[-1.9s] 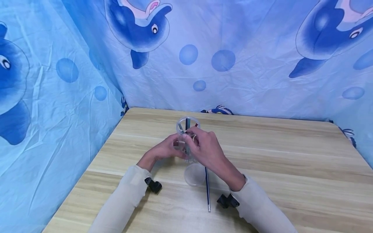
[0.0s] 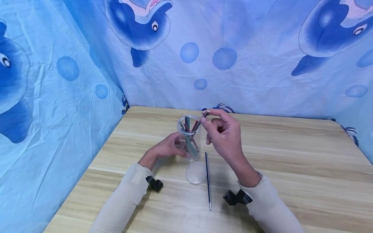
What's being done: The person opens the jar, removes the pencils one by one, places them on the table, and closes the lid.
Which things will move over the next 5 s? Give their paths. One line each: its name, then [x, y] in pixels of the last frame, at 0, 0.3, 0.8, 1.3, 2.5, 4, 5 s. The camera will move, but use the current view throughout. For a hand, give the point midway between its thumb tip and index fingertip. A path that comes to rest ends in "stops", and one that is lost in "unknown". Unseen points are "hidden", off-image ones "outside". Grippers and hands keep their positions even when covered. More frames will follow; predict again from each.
dark blue striped pencil: [195, 128] [199, 124] [227, 110] [219, 123] [220, 138] [218, 141] [217, 150]
right hand: [199, 118] [205, 115] [238, 104] [226, 106] [215, 106] [210, 111] [208, 122]

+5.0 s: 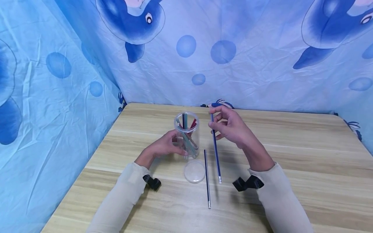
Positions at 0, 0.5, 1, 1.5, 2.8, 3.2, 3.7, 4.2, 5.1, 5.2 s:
dark blue striped pencil: [216, 148] [214, 149] [214, 157] [216, 169] [214, 179] stops
right hand: [207, 119] [206, 124] [206, 133] [208, 145] [208, 153] [208, 153] [207, 151] [207, 150] stops

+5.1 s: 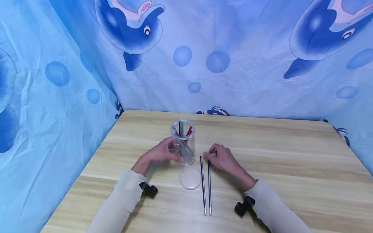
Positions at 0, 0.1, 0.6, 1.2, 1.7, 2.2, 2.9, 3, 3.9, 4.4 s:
right hand: [204, 155] [203, 154] [202, 134] [176, 131] [171, 140] [171, 141] [171, 138] [171, 138] [171, 136] [171, 134]

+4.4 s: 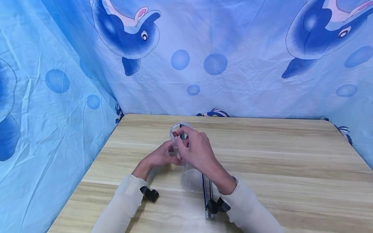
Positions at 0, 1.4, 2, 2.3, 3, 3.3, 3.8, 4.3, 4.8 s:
red striped pencil: [178, 136] [189, 131] [192, 125] [195, 122] [211, 124] [216, 131] [214, 145] [215, 156] [217, 171]
right hand: [171, 137] [187, 118] [198, 112] [204, 112] [234, 109] [239, 109] [227, 118] [218, 129] [213, 145]

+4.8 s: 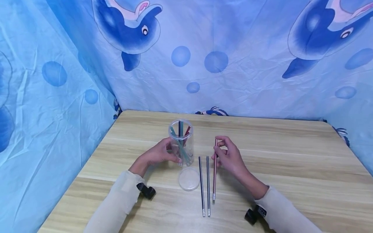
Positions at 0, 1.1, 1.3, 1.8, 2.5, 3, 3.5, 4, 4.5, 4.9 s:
red striped pencil: [215, 169] [217, 183] [219, 187] [216, 187] stops
right hand: [212, 143] [212, 161] [213, 163] [212, 163] [211, 162] [211, 161] [212, 155] [204, 137] [188, 127] [189, 128]

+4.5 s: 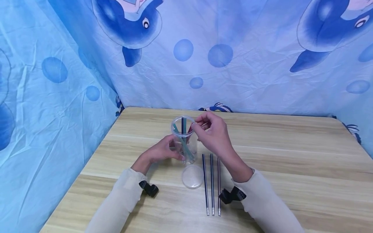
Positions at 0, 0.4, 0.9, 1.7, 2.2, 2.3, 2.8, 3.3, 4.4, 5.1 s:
red striped pencil: [188, 135] [188, 135] [188, 135] [186, 132] [185, 132] [186, 132] [186, 133] [187, 135] [191, 131] [193, 128]
right hand: [191, 123] [192, 124] [192, 124] [185, 127] [182, 130] [182, 130] [181, 129] [180, 126] [192, 114] [195, 111]

